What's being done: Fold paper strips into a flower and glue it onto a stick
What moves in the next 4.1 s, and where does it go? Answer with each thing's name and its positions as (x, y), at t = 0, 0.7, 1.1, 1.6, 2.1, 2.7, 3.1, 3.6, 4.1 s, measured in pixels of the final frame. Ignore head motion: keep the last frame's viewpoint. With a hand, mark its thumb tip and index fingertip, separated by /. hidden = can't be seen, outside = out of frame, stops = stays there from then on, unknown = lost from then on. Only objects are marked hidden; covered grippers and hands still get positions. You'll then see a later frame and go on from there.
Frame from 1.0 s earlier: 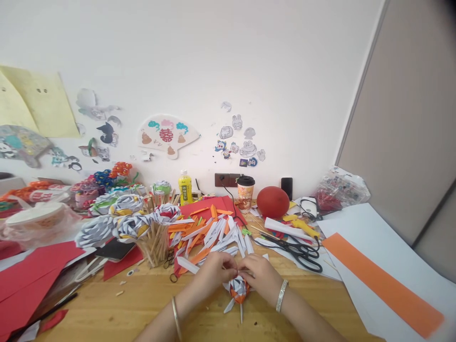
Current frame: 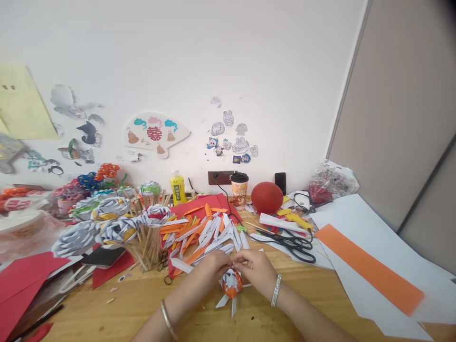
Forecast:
orange and white paper flower: (232, 282) (234, 272) (235, 264) (235, 266) (235, 266) (238, 262) (232, 251) (243, 249) (246, 253)
left hand: (235, 267)/(238, 274) (229, 258)/(228, 269) (228, 256)/(231, 258) (228, 256)/(231, 256) (230, 256)/(234, 258) (234, 272)/(243, 248) (231, 259)/(229, 244) (227, 250)/(226, 236) (236, 264)/(236, 251)
right hand: (236, 264)/(230, 265) (255, 242)/(250, 243) (245, 245)/(233, 250) (238, 253)/(231, 250) (237, 254)/(233, 251) (243, 247)/(239, 252) (247, 242)/(242, 245) (251, 239)/(249, 235) (247, 247)/(248, 243)

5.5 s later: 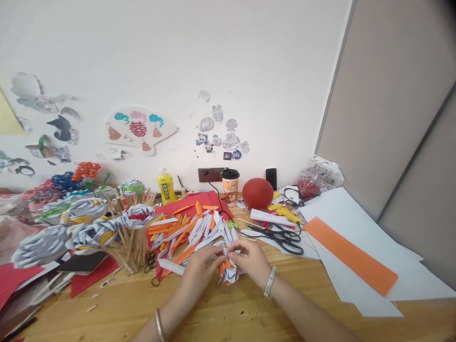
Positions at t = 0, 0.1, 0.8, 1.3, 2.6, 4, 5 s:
orange and white paper flower: (229, 271) (227, 272) (228, 267) (230, 289) (227, 287) (221, 277) (225, 279)
left hand: (224, 255)/(228, 254) (225, 257)/(226, 257) (223, 261)/(225, 261) (231, 269)/(225, 271) (225, 262)/(223, 272) (219, 254)/(217, 265) (225, 255)/(222, 265)
right hand: (229, 255)/(228, 253) (228, 257)/(230, 255) (230, 257)/(231, 259) (227, 272)/(232, 267) (227, 271)/(227, 273) (223, 267)/(217, 271) (248, 241)/(247, 242)

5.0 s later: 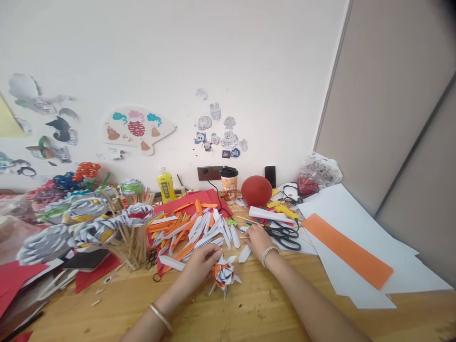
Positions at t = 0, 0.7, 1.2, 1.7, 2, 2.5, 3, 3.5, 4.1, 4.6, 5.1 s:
orange and white paper flower: (224, 274) (223, 272) (223, 268) (221, 270) (221, 267) (224, 270) (224, 271) (223, 270) (223, 269) (222, 263) (221, 257)
short thin wooden stick: hidden (220, 260) (223, 252) hidden hidden hidden hidden hidden hidden (239, 230) (250, 240)
left hand: (224, 250)/(221, 260) (222, 249)/(220, 260) (222, 249)/(225, 251) (220, 257)/(222, 259) (218, 255)/(224, 259) (220, 254)/(222, 263) (219, 253)/(219, 262) (220, 252)/(220, 260) (219, 253)/(220, 260) (217, 250)/(221, 253) (214, 248)/(219, 246)
right hand: (247, 237)/(246, 238) (221, 262)/(223, 264) (227, 253)/(225, 259) (224, 253)/(220, 259) (227, 253)/(222, 257) (227, 252)/(225, 259) (224, 252)/(224, 260) (225, 252)/(225, 260) (228, 248)/(228, 256) (245, 229)/(240, 231) (227, 247)/(219, 245)

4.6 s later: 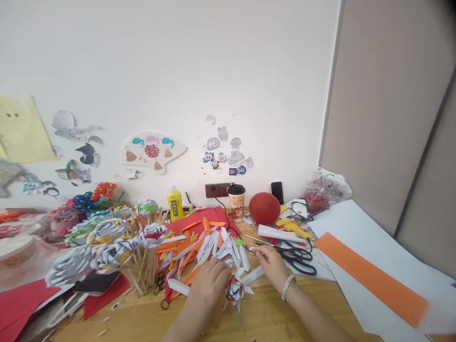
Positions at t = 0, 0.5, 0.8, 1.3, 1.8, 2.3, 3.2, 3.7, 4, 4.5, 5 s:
orange and white paper flower: (234, 290) (232, 282) (233, 282) (236, 277) (233, 278) (237, 273) (239, 263) (239, 266) (235, 270) (239, 293) (240, 311)
short thin wooden stick: (250, 252) (263, 263) (263, 263) (263, 263) (263, 263) hidden hidden hidden hidden hidden hidden
left hand: (229, 274)/(233, 277) (226, 271)/(231, 270) (226, 271)/(235, 265) (230, 287)/(239, 262) (236, 285)/(236, 265) (226, 266)/(229, 264) (230, 271)/(225, 255) (230, 273)/(231, 269) (227, 266)/(229, 274) (231, 280)/(239, 274) (243, 289)/(239, 289)
right hand: (256, 251)/(251, 252) (239, 271)/(230, 268) (239, 270)/(231, 268) (243, 265)/(235, 264) (241, 267)/(235, 267) (245, 266)/(240, 258) (250, 259)/(245, 254) (241, 266)/(235, 260) (252, 253)/(248, 248) (241, 278)/(240, 276) (238, 289)/(243, 287)

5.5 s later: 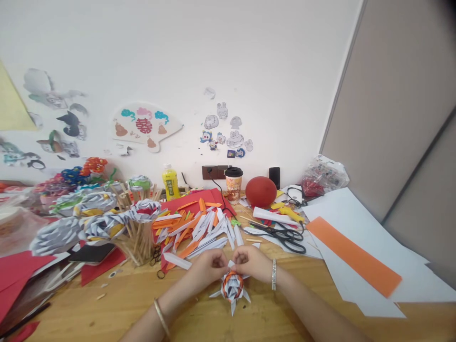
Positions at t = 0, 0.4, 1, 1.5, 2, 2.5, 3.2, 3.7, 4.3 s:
orange and white paper flower: (232, 286) (232, 285) (230, 260) (227, 263) (225, 263) (221, 253) (222, 263) (229, 272) (217, 266)
left hand: (233, 268)/(226, 271) (230, 269)/(228, 271) (226, 244)/(236, 258) (227, 244)/(232, 256) (227, 243)/(230, 257) (219, 237)/(227, 240) (224, 239)/(230, 255) (232, 250)/(231, 250) (205, 263)/(219, 250)
right hand: (229, 272)/(233, 267) (233, 273)/(232, 268) (234, 245)/(238, 246) (230, 250)/(229, 251) (233, 250)/(227, 253) (234, 250)/(225, 238) (233, 245)/(226, 242) (231, 252)/(232, 249) (254, 241)/(247, 237)

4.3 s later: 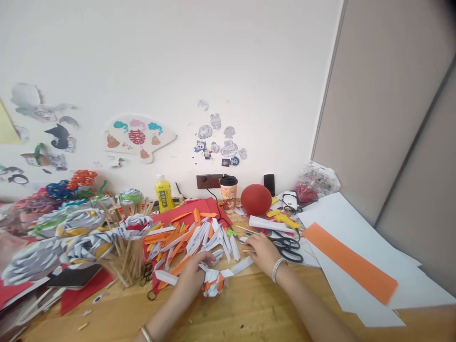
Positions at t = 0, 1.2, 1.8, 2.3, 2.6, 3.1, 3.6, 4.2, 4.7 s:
orange and white paper flower: (213, 282) (215, 279) (222, 283) (224, 285) (224, 282) (228, 288) (224, 281) (221, 267) (222, 269)
short thin wooden stick: (247, 250) (213, 266) hidden hidden hidden hidden (244, 250) hidden hidden
left hand: (201, 280)/(215, 264) (206, 266)/(212, 260) (224, 266)/(225, 266) (224, 268)/(223, 273) (218, 275)/(229, 271) (221, 273)/(223, 277) (219, 267)/(221, 271) (212, 263)/(217, 258) (209, 263)/(221, 255)
right hand: (251, 252)/(244, 248) (220, 274)/(217, 276) (227, 267)/(224, 272) (227, 268)/(224, 273) (228, 268)/(223, 270) (227, 267)/(227, 277) (245, 248)/(240, 248) (227, 261)/(222, 259) (228, 262)/(221, 260)

